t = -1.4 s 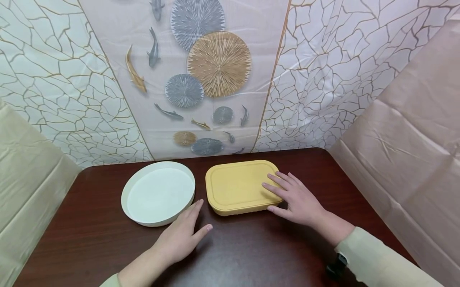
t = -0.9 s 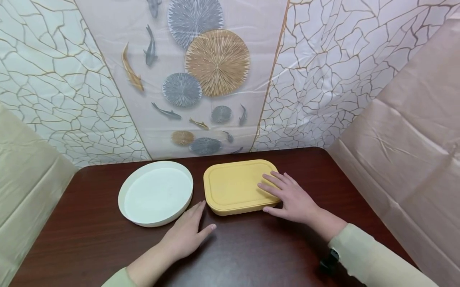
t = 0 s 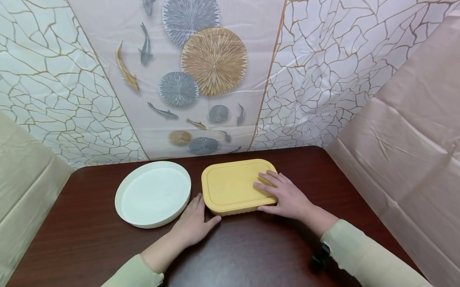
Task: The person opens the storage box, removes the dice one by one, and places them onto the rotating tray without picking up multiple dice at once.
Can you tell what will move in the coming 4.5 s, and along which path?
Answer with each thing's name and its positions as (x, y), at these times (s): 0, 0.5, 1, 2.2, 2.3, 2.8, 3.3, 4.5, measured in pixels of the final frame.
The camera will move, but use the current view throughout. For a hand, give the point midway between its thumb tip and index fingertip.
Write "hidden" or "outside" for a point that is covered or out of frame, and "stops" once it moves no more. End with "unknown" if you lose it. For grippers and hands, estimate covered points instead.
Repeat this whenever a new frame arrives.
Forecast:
yellow plastic box lid: (240, 185) (240, 185) (240, 185) (241, 182) (241, 182) (242, 179) (250, 171) (298, 163)
right hand: (260, 195) (259, 196) (259, 196) (262, 192) (262, 191) (264, 189) (272, 182) (323, 179)

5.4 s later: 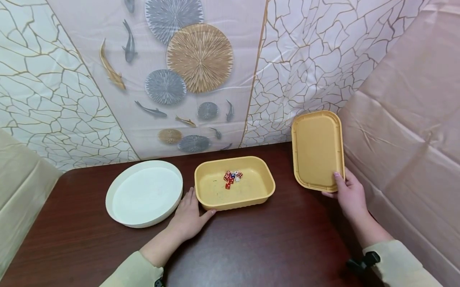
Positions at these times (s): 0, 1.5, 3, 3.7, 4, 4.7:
yellow plastic box lid: (318, 151) (301, 178) (298, 178) stops
right hand: (334, 169) (330, 185) (334, 191) (330, 186) (319, 177) (285, 165)

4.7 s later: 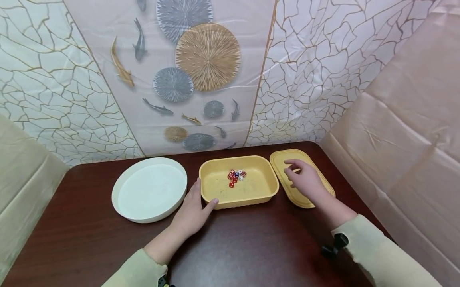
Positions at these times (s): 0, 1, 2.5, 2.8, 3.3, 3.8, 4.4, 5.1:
red die with white pips: (231, 185) (231, 185) (232, 185) (232, 184) (232, 181) (230, 176) (212, 171) (188, 169)
right hand: (289, 165) (243, 175) (236, 184) (236, 182) (236, 179) (233, 175) (217, 170) (192, 170)

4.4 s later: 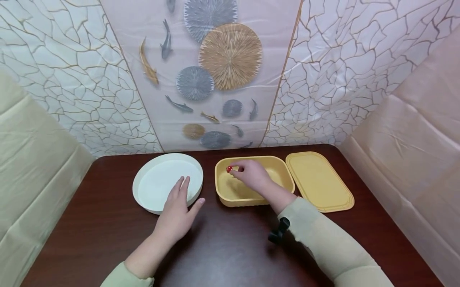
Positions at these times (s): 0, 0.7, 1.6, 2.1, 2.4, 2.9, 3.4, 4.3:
red die with white pips: (229, 169) (205, 166) (173, 186) (172, 191) stops
left hand: (201, 187) (178, 186) unknown
right hand: (233, 169) (209, 167) (179, 186) (178, 191) (177, 185) (191, 169) (243, 166) (264, 171)

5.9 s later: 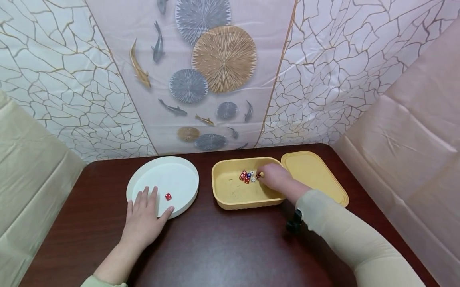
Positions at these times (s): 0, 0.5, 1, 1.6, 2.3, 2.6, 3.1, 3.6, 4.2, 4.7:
dark red die with white pips: (258, 175) (258, 173) (252, 168) (234, 166) (184, 169) (177, 172) (171, 183) (169, 186) stops
right hand: (263, 176) (261, 173) (256, 168) (237, 167) (189, 170) (183, 173) (177, 183) (176, 186) (176, 177) (210, 167)

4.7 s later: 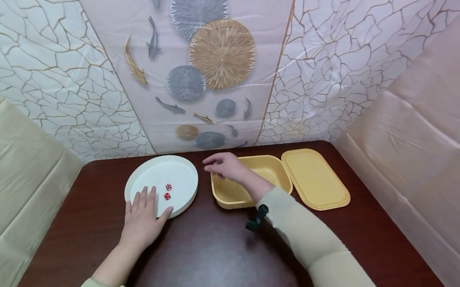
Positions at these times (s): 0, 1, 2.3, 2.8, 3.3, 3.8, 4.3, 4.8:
white die: (252, 177) (252, 177) (253, 177) (252, 174) (240, 167) (207, 170) (186, 177) (174, 192)
right hand: (209, 166) (256, 168) (257, 178) (257, 174) (244, 169) (211, 172) (191, 179) (181, 190)

